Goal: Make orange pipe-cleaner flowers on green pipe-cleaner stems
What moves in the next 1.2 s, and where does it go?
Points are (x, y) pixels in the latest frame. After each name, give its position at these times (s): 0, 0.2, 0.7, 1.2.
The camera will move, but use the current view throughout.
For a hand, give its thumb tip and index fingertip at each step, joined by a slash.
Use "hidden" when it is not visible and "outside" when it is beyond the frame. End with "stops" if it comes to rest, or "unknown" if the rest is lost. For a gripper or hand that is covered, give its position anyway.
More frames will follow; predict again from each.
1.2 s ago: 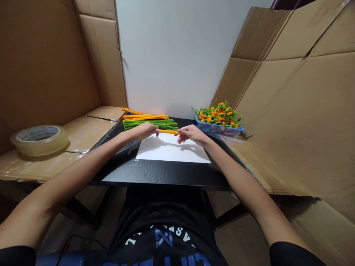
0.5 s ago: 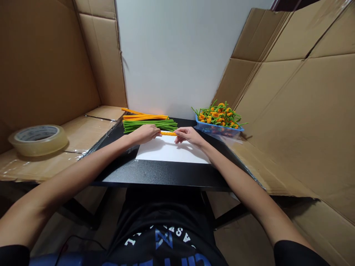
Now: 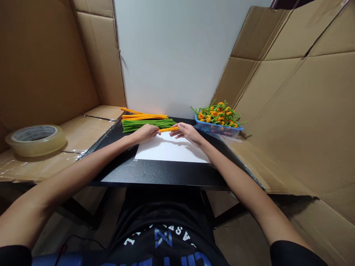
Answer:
coiled orange pipe cleaner: (168, 129) (169, 130) (169, 135) (168, 140)
left hand: (157, 132)/(158, 137) (158, 133)/(159, 138) (161, 136)/(159, 142) (163, 140)/(161, 146)
right hand: (176, 124)/(174, 128) (176, 127)/(176, 128) (176, 137)/(178, 135) (169, 143)/(171, 144)

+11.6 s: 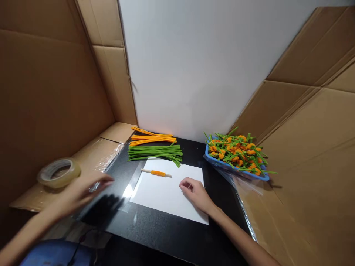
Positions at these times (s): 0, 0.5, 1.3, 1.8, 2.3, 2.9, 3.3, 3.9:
coiled orange pipe cleaner: (159, 174) (159, 174) (159, 174) (159, 174) (159, 174) (159, 175) (161, 165) hidden
thin wooden stick: (157, 173) (157, 173) hidden hidden hidden (159, 179) (162, 168) (163, 164)
green pipe cleaner: hidden hidden (163, 170) (162, 177) (176, 180) (181, 165) (176, 198) (192, 192)
right hand: (183, 187)/(182, 190) (178, 159)/(176, 153) (174, 161)/(171, 161) (161, 171)/(159, 162) (160, 171)/(158, 168) (165, 164)/(167, 165) (162, 168)/(164, 166) (170, 165)/(170, 165)

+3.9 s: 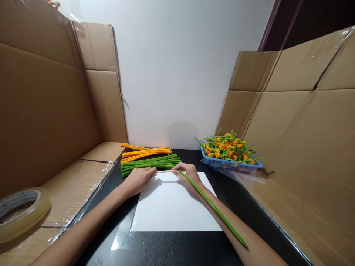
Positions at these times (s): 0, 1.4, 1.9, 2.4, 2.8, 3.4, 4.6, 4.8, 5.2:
thin wooden stick: (165, 171) (188, 166) hidden hidden hidden (185, 166) stops
green pipe cleaner: (203, 195) (205, 188) (221, 181) (193, 159) (198, 157) (200, 159) (194, 158) (182, 150) (188, 151)
left hand: (157, 174)/(156, 177) (158, 179)/(159, 180) (158, 177)/(160, 177) (160, 175)/(160, 180) (162, 176)/(160, 184) (163, 178)/(161, 186) (165, 177)/(167, 186) (164, 176)/(165, 185) (164, 177)/(164, 186)
right hand: (173, 171)/(172, 172) (195, 170)/(194, 172) (183, 162)/(181, 160) (174, 164)/(173, 167) (172, 165)/(171, 167) (168, 168)/(169, 171) (165, 171)/(164, 171) (170, 166)/(171, 167) (169, 171)/(168, 168)

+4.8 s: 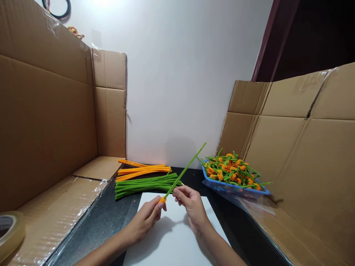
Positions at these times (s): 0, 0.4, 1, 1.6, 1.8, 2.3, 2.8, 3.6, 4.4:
green pipe cleaner: (184, 171) (190, 172) (198, 190) (201, 188) (194, 188) (198, 192) (193, 187) (191, 180) (188, 184)
right hand: (172, 190)/(172, 191) (170, 196)/(169, 192) (169, 197)/(170, 195) (172, 193)/(174, 192) (171, 195)/(172, 194) (167, 198)/(168, 200) (172, 192)/(173, 193) (170, 194)/(170, 194) (170, 194)/(168, 194)

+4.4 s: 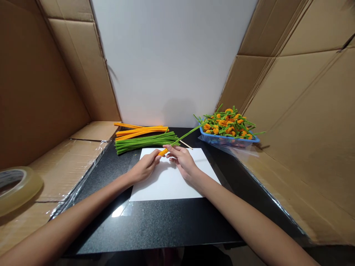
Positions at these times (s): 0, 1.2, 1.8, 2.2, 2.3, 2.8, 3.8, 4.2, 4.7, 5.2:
coiled orange pipe cleaner: (163, 152) (159, 144) (164, 147) (164, 143) (163, 144) (167, 148) (159, 153) stops
green pipe cleaner: (184, 137) (174, 144) (175, 145) (172, 143) (173, 143) (175, 146) (164, 149) (165, 150) (171, 146) (170, 147)
left hand: (162, 156)/(162, 161) (157, 149)/(152, 146) (159, 153)/(155, 142) (155, 145)/(153, 144) (157, 148)/(155, 145) (160, 151)/(156, 143) (158, 156)/(158, 157) (160, 156)/(160, 158) stops
right hand: (166, 145)/(165, 146) (180, 138)/(183, 142) (184, 137)/(188, 140) (178, 138)/(180, 141) (171, 142)/(173, 142) (174, 138)/(168, 144) (168, 144)/(167, 150) (165, 148)/(165, 149) (177, 138)/(178, 142) (171, 143)/(173, 142)

